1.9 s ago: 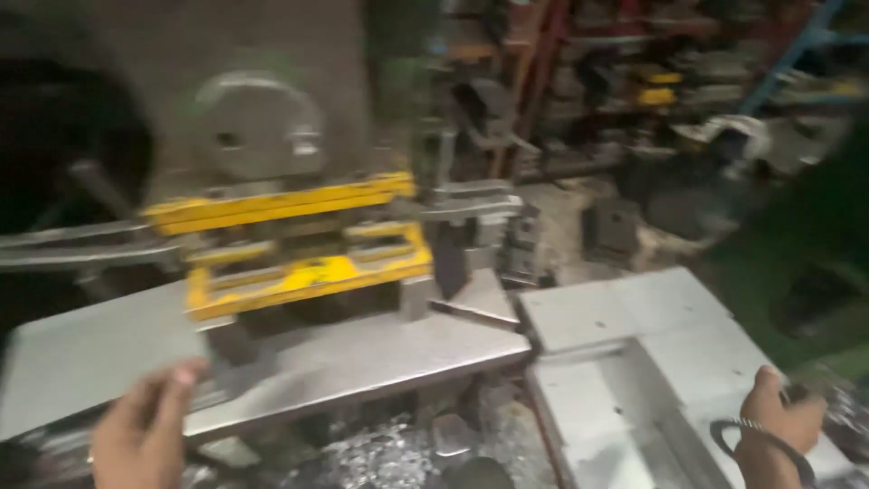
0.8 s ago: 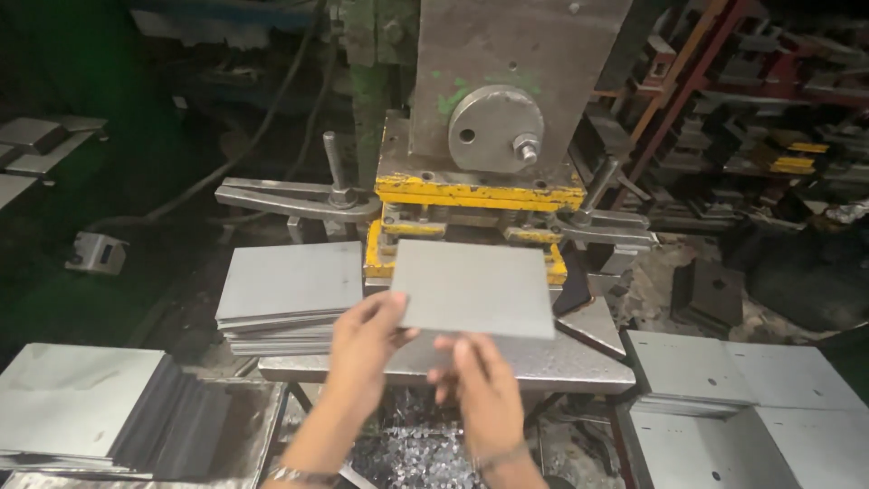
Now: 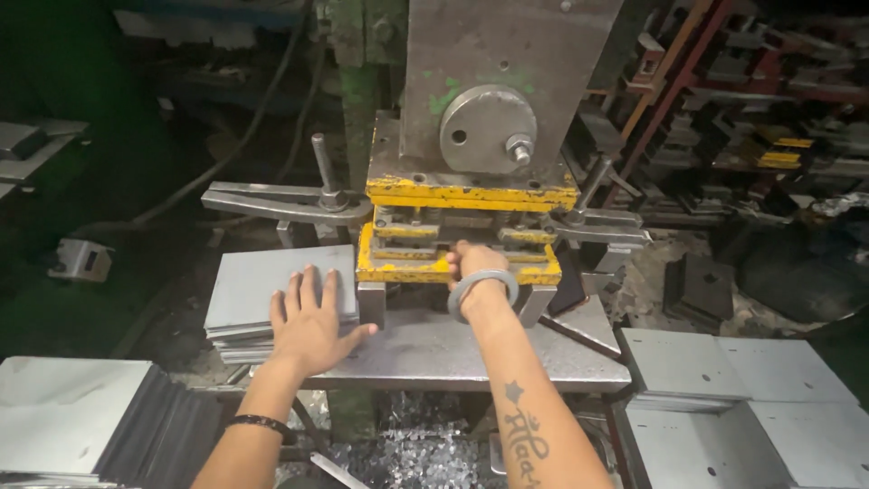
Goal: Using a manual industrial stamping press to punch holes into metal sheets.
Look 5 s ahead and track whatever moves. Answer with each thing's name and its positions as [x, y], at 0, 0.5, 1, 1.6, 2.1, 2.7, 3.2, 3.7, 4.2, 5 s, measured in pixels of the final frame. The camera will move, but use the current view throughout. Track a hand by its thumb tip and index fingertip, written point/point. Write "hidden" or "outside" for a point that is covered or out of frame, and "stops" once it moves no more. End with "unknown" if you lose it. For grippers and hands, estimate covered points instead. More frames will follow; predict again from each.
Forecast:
grey metal sheet: [455, 244] [450, 244] [449, 248] [451, 251] [448, 246] [448, 352] [441, 351] stops
grey metal sheet: [276, 284] [276, 284] [276, 284] [276, 284] [276, 284] [276, 291] [298, 277] [457, 314] [460, 260] [456, 247]
left hand: [373, 331]/[328, 271] [369, 338]/[329, 271] [367, 340]/[327, 270] [368, 341]/[328, 270] [369, 342]/[328, 271] [359, 331]/[332, 273] [261, 265]/[264, 249] [353, 297]/[361, 297] [374, 275]/[379, 271] [359, 335]/[322, 267]
right hand: [459, 245]/[454, 250] [463, 241]/[455, 251] [463, 241]/[452, 251] [464, 240]/[454, 250] [464, 244]/[460, 254] [461, 377]/[451, 386] [459, 371]/[450, 399] [421, 375]/[412, 358] [453, 267]/[448, 273] [464, 234]/[458, 241]

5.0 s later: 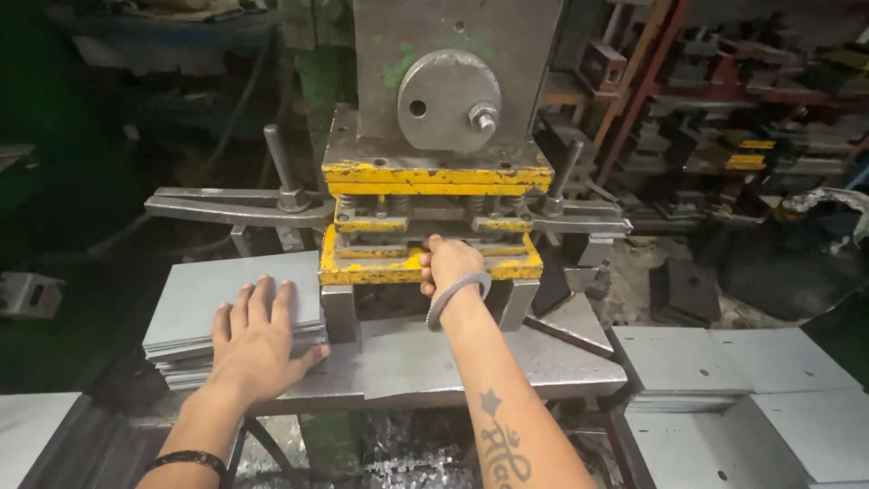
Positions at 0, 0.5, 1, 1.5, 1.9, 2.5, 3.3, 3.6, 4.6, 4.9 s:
grey metal sheet: [418, 243] [423, 240] [424, 242] [438, 282] [436, 355] [414, 361] stops
grey metal sheet: [224, 295] [224, 295] [224, 295] [224, 295] [230, 300] [198, 251] [345, 322] [433, 277] [418, 241] [420, 241]
left hand: [323, 352]/[280, 280] [322, 351]/[280, 279] [323, 349]/[282, 276] [324, 350]/[281, 277] [306, 353]/[280, 294] [194, 228]/[181, 226] [259, 243]/[253, 243] [356, 300]/[355, 294] [312, 303]/[265, 269] [318, 314]/[267, 269]
right hand: [433, 237]/[427, 245] [435, 234]/[428, 247] [437, 232]/[429, 242] [456, 317]/[451, 322] [446, 377]/[442, 379] [432, 393]/[434, 432] [413, 406]/[408, 427] [417, 329]/[407, 317] [424, 233]/[418, 249] [426, 234]/[417, 250]

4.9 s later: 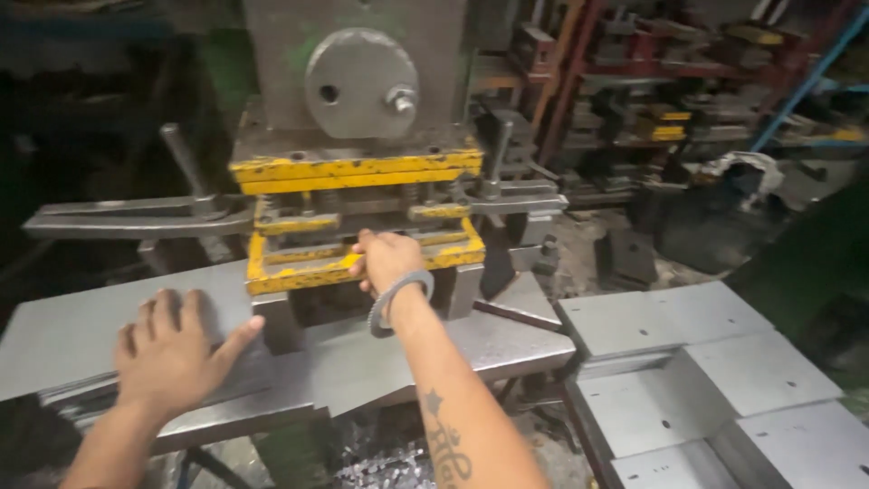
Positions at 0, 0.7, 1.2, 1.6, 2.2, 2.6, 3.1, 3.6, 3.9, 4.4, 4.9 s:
grey metal sheet: [356, 240] [354, 242] [355, 243] [362, 235] [372, 320] [379, 357] [354, 366] stops
grey metal sheet: [102, 330] [102, 330] [102, 330] [102, 330] [102, 330] [120, 334] [289, 287] [365, 262] [359, 241] stops
left hand: [255, 328]/[193, 286] [261, 338]/[190, 285] [262, 344]/[185, 293] [266, 337]/[191, 288] [266, 342]/[184, 295] [245, 369]/[202, 306] [193, 217]/[203, 216] [288, 275]/[290, 264] [260, 260]/[269, 248] [235, 301]/[200, 279] [278, 344]/[213, 282]
right hand: [364, 232]/[357, 249] [363, 230]/[356, 247] [370, 229]/[366, 237] [374, 232]/[375, 238] [388, 353]/[376, 355] [396, 373]/[389, 417] [365, 397]/[350, 416] [376, 280]/[364, 285] [371, 231]/[364, 238] stops

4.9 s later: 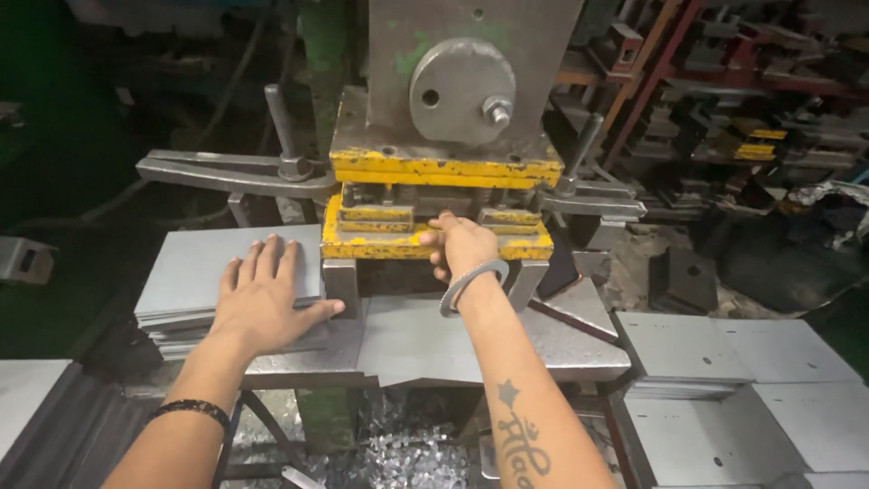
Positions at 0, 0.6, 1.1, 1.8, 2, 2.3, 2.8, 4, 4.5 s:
grey metal sheet: [428, 221] [432, 220] [435, 338] [429, 346] stops
grey metal sheet: [220, 269] [220, 269] [220, 269] [220, 274] [210, 271] [215, 226] [211, 276] [446, 256] [422, 224]
left hand: [339, 310]/[286, 242] [338, 313]/[286, 245] [336, 313]/[285, 246] [293, 303]/[274, 283] [274, 325]/[272, 304] [204, 237]/[206, 218] [316, 322]/[276, 256] [358, 265]/[371, 265] [301, 250]/[306, 245]
right hand: [445, 216]/[433, 227] [446, 221]/[447, 228] [446, 368]/[438, 378] [440, 384]/[430, 409] [442, 384]/[432, 410] [441, 382]/[432, 409] [450, 387]/[440, 413] [438, 296]/[425, 289] [425, 223]/[417, 227]

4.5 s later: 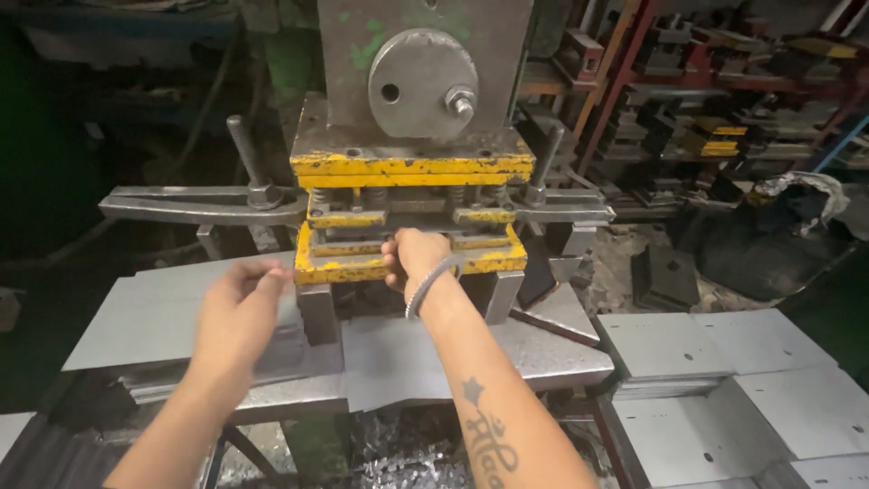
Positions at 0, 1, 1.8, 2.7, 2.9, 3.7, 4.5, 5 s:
grey metal sheet: [396, 238] [398, 236] [403, 232] [424, 350] [419, 348] [394, 360] stops
grey metal sheet: [163, 316] [163, 316] [163, 316] [163, 316] [179, 305] [403, 289] [387, 234] [389, 236]
left hand: [273, 273]/[279, 268] [314, 336]/[252, 271] [316, 346]/[253, 272] [313, 348]/[254, 273] [284, 363]/[256, 283] [317, 286]/[336, 275] [239, 267]/[231, 262] [304, 318]/[233, 275]
right hand: [399, 237]/[392, 241] [408, 228]/[400, 243] [412, 231]/[413, 236] [431, 366]/[420, 387] [434, 375]/[427, 419] [390, 346]/[375, 345] [394, 242]/[389, 241] [399, 232]/[396, 246]

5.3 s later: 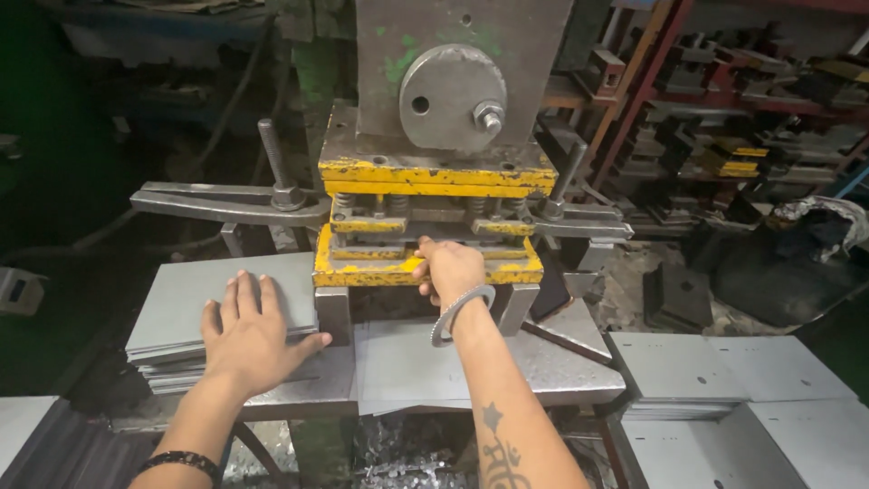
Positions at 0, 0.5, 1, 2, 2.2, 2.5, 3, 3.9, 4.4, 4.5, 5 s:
grey metal sheet: [414, 244] [417, 246] [419, 236] [427, 363] [426, 368] [422, 370] [407, 371] stops
grey metal sheet: [210, 300] [210, 300] [210, 300] [210, 300] [210, 300] [215, 320] [179, 301] [417, 248] stops
left hand: [327, 341]/[258, 275] [327, 340]/[261, 275] [329, 342]/[262, 278] [331, 342]/[263, 278] [329, 342]/[263, 278] [293, 365]/[262, 304] [105, 233]/[113, 261] [321, 275]/[333, 270] [336, 344]/[279, 283] [338, 352]/[279, 283] [330, 360]/[284, 280]
right hand: [422, 241]/[419, 256] [426, 242]/[421, 257] [438, 231]/[436, 241] [443, 385]/[430, 413] [433, 391]/[449, 391] [401, 429]/[423, 370] [405, 418]/[422, 383] [427, 254]/[423, 257] [432, 240]/[426, 247] stops

